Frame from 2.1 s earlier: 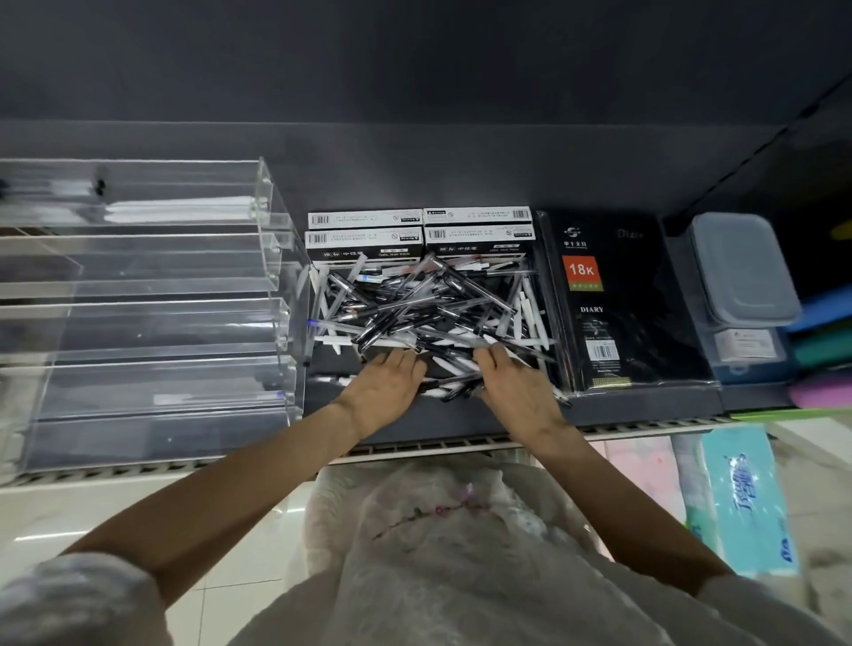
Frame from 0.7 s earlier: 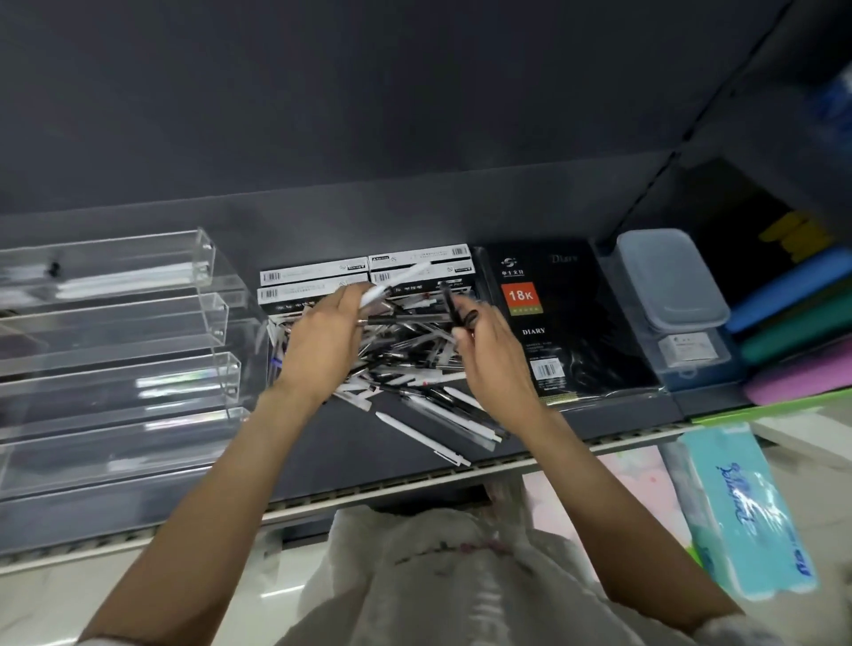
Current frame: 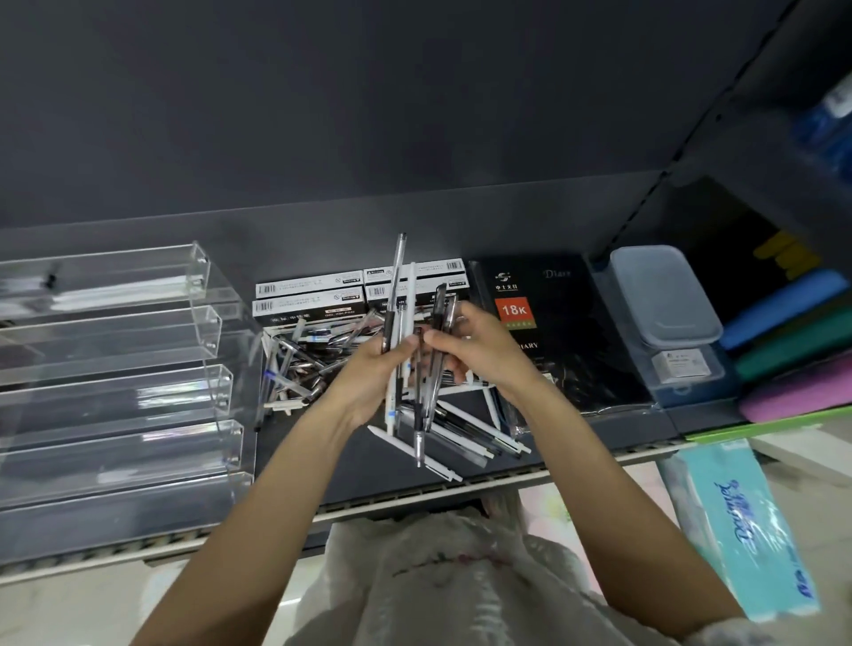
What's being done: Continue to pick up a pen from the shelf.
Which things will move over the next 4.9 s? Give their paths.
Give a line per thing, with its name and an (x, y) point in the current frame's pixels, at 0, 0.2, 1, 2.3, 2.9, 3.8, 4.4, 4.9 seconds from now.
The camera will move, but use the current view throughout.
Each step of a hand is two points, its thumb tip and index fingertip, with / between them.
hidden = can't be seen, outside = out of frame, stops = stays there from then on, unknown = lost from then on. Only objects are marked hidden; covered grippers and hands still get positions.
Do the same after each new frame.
white pen with blue label: (394, 376) (406, 381) (425, 436) (420, 443) (415, 400) (400, 451) (394, 403) (403, 420)
bunch of black gel pens: (431, 362) (432, 363) (443, 417) (427, 404) (396, 361) (422, 408) (386, 372) (398, 387)
left hand: (416, 339)/(429, 343) (426, 343)/(434, 352) (453, 405)/(472, 400) (452, 418)/(460, 393) (414, 353)/(425, 336) (426, 416)/(437, 405) (397, 371)/(406, 356) (408, 382)/(424, 367)
right hand: (424, 336)/(434, 330) (420, 350)/(441, 344) (442, 397)/(439, 340) (499, 261)/(498, 265) (441, 383)/(438, 363) (411, 301)/(415, 316) (432, 395)/(435, 387) (435, 409)/(432, 398)

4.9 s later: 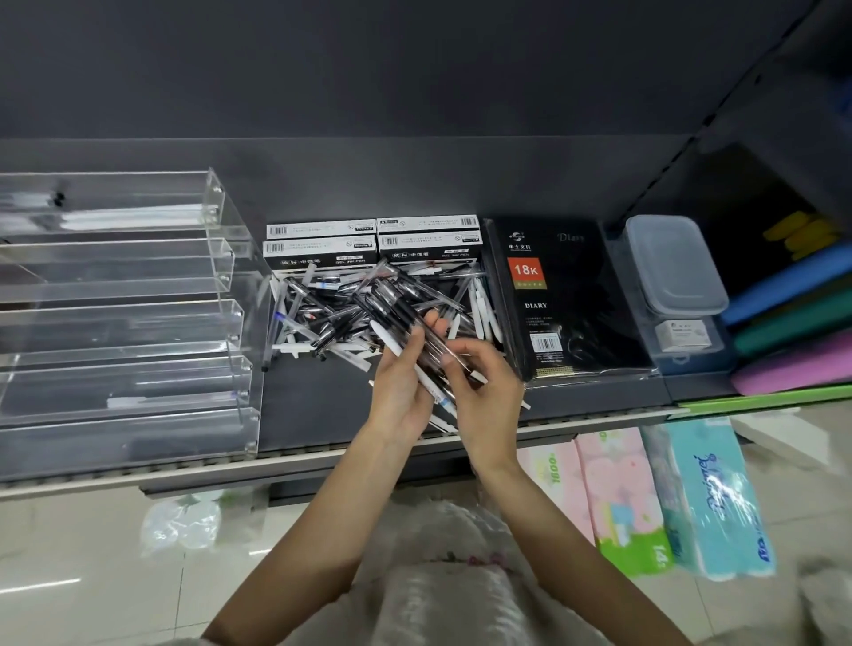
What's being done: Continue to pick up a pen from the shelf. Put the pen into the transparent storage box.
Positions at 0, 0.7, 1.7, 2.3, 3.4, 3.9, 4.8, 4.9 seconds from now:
white pen with blue label: (413, 365) (374, 351) (450, 405) (410, 366) outside outside outside outside
bunch of black gel pens: (410, 333) (359, 309) (474, 369) (417, 341) outside outside outside outside
left hand: (420, 329)/(437, 316) (367, 308)/(376, 292) (476, 364)/(490, 364) (429, 329)/(442, 307) outside outside outside outside
right hand: (446, 355)/(444, 344) (521, 383)/(525, 378) (462, 314)/(472, 304) (463, 402)/(479, 390) (22, 418)/(7, 410) outside outside outside

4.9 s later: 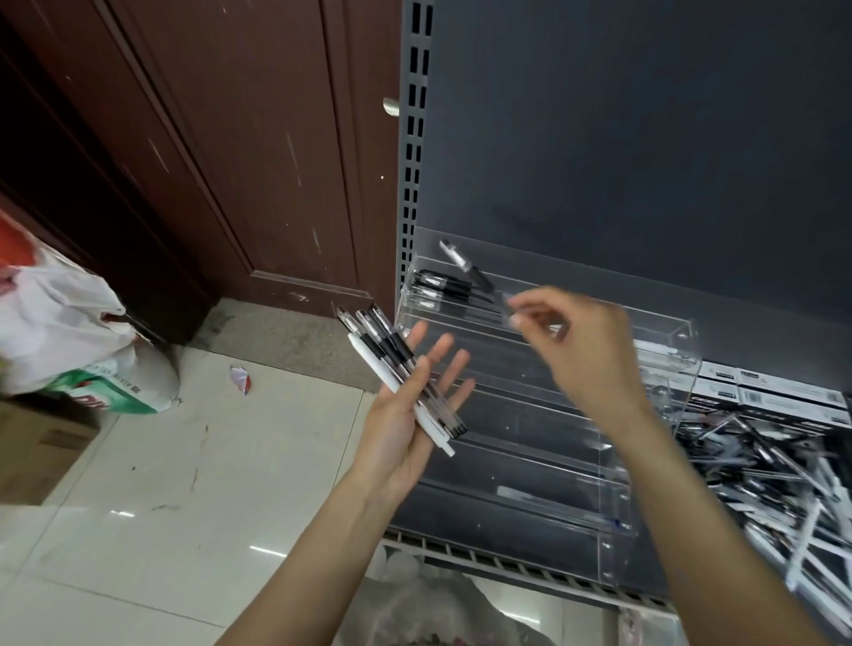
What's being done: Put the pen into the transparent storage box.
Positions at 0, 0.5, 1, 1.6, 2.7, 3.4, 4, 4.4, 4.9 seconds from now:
white pen with blue label: (401, 394) (381, 390) (411, 382) (385, 394) (390, 409) (380, 419) (374, 419) (421, 441) (412, 460)
bunch of black gel pens: (405, 373) (385, 372) (409, 356) (382, 377) (391, 392) (382, 404) (373, 398) (416, 410) hidden
clear pen with black grip: hidden hidden (420, 346) (490, 278) (466, 281) (456, 277) (478, 285) stops
clear pen with black grip: hidden hidden hidden hidden hidden hidden hidden (425, 407) (519, 363)
clear pen with black grip: hidden hidden hidden hidden hidden hidden hidden (402, 401) (395, 438)
left hand: (430, 355)/(433, 320) (400, 350)/(410, 328) (428, 339)/(437, 303) (405, 358)/(417, 335) (415, 374)/(432, 353) (404, 382)/(421, 361) (390, 371)/(410, 344) (451, 405)/(480, 387) (438, 439)/(463, 436)
right hand: (511, 320)/(503, 305) (502, 294)/(492, 287) (446, 386)/(444, 373) (535, 283)/(529, 280) (502, 289)/(464, 266) (468, 279)/(445, 265) (458, 325)/(454, 321) (464, 452)/(458, 456) (572, 386)/(568, 382)

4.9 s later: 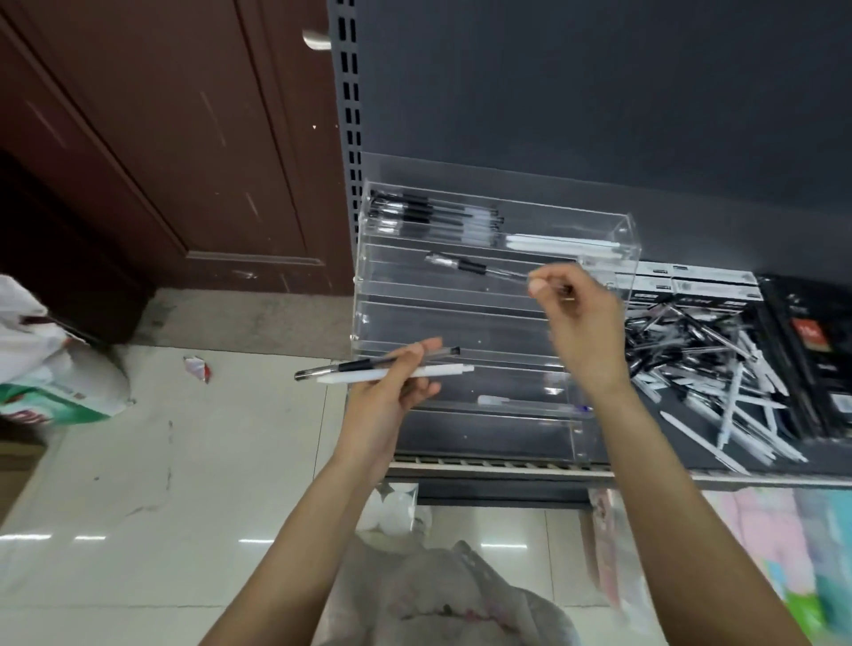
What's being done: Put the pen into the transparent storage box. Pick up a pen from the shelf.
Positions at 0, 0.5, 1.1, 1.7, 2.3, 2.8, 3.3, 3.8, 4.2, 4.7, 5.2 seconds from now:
white pen with blue label: (395, 373) (366, 374) (422, 348) (382, 355) (396, 341) (533, 279) (551, 227) stops
clear pen with black grip: (482, 269) (418, 291) (421, 284) (421, 284) (421, 284) (421, 284) (421, 284) (421, 284) (421, 284) hidden hidden
clear pen with black grip: (375, 362) (346, 364) (399, 328) (424, 281) (422, 280) (422, 280) (422, 280) (422, 280) (422, 280) hidden hidden
bunch of white pens: hidden hidden hidden hidden hidden hidden hidden hidden hidden (751, 441) (740, 427)
left hand: (417, 348)/(440, 344) (388, 345)/(407, 338) (451, 324)/(463, 319) (413, 349)/(407, 344) (422, 338)/(418, 329) (530, 306)/(519, 283) (455, 311)/(452, 283) (490, 283)/(488, 275) (655, 433)/(666, 408) (711, 449)/(740, 410) (705, 429)/(721, 406)
right hand: (533, 281)/(528, 277) (474, 278)/(449, 281) (467, 323)/(459, 309) (476, 279)/(457, 274) (459, 292)/(454, 283) (584, 300)/(581, 290) (605, 214)/(593, 214) (631, 231)/(614, 220) (746, 478)/(739, 452) (781, 460)/(779, 429) (759, 451)/(759, 424)

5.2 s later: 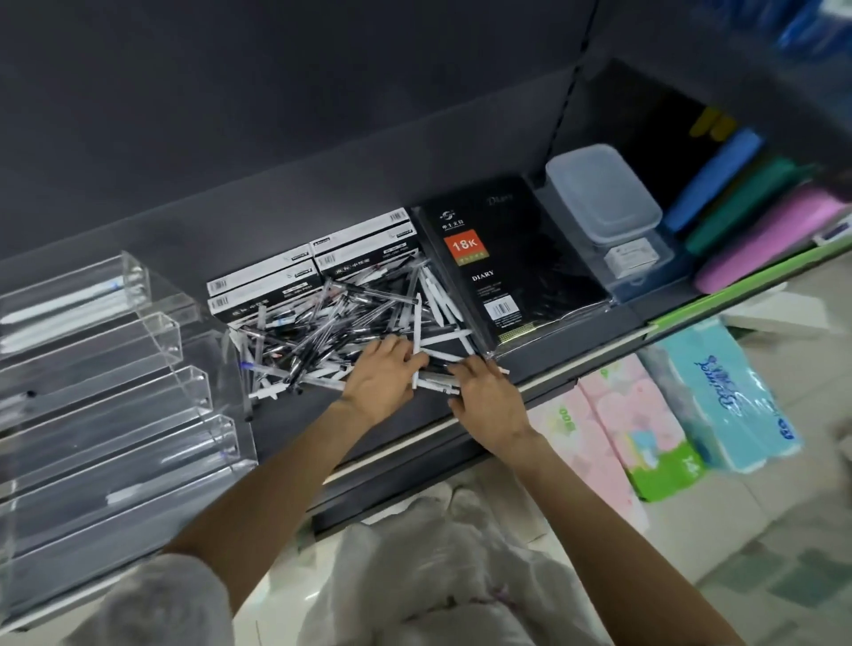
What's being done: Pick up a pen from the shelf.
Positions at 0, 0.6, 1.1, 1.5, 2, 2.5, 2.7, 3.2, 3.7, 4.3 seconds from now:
bunch of white pens: (437, 373) (426, 352) (311, 253) (345, 298) (380, 310) (390, 321) (393, 326) (371, 315) (375, 316) (386, 339)
clear pen with black grip: hidden hidden (333, 224) (376, 282) (403, 287) (412, 301) (400, 298) (370, 291) hidden hidden
white retractable pen: hidden hidden (381, 243) (432, 242) (409, 306) (414, 324) (420, 332) hidden hidden hidden
left hand: (408, 391)/(420, 358) (389, 380)/(409, 338) (346, 250)/(355, 250) (368, 303)/(385, 298) (398, 314)/(417, 303) (412, 330)/(429, 319) (417, 339)/(433, 331) (389, 305)/(397, 283) (392, 313)/(408, 307) (395, 349)/(402, 333)
right hand: (448, 393)/(451, 362) (485, 323)/(477, 307) (418, 252)/(408, 267) (451, 221)/(433, 229) (404, 272)/(404, 280) (403, 268)/(401, 231) (402, 270)/(398, 258) (436, 299)/(436, 300) (408, 348)/(418, 350) (377, 255)/(396, 260)

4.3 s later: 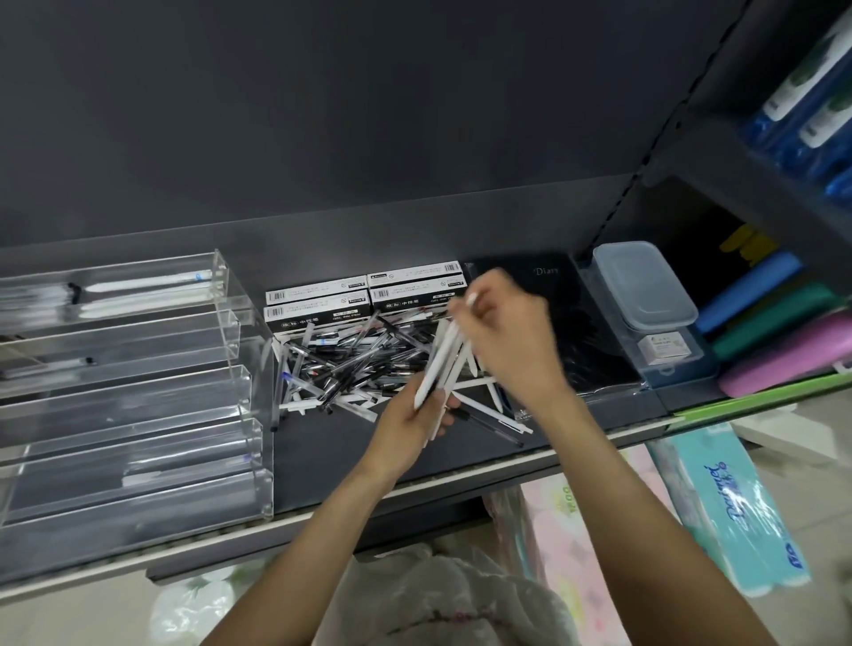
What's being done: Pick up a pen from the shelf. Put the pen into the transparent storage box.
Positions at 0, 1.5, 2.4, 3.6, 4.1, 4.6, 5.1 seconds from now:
bunch of white pens: (439, 376) (416, 378) (383, 369) outside outside outside outside
clear pen with black grip: hidden hidden (420, 323) (22, 547) outside (31, 366) (36, 367)
white retractable pen: hidden hidden (397, 363) hidden outside outside outside
left hand: (441, 387)/(449, 374) (423, 387)/(428, 373) (394, 369)/(399, 348) outside/(22, 525) outside outside outside
right hand: (452, 298)/(467, 305) (427, 332)/(424, 319) (449, 376)/(451, 365) (21, 586)/(32, 574) outside (83, 357)/(76, 360) outside

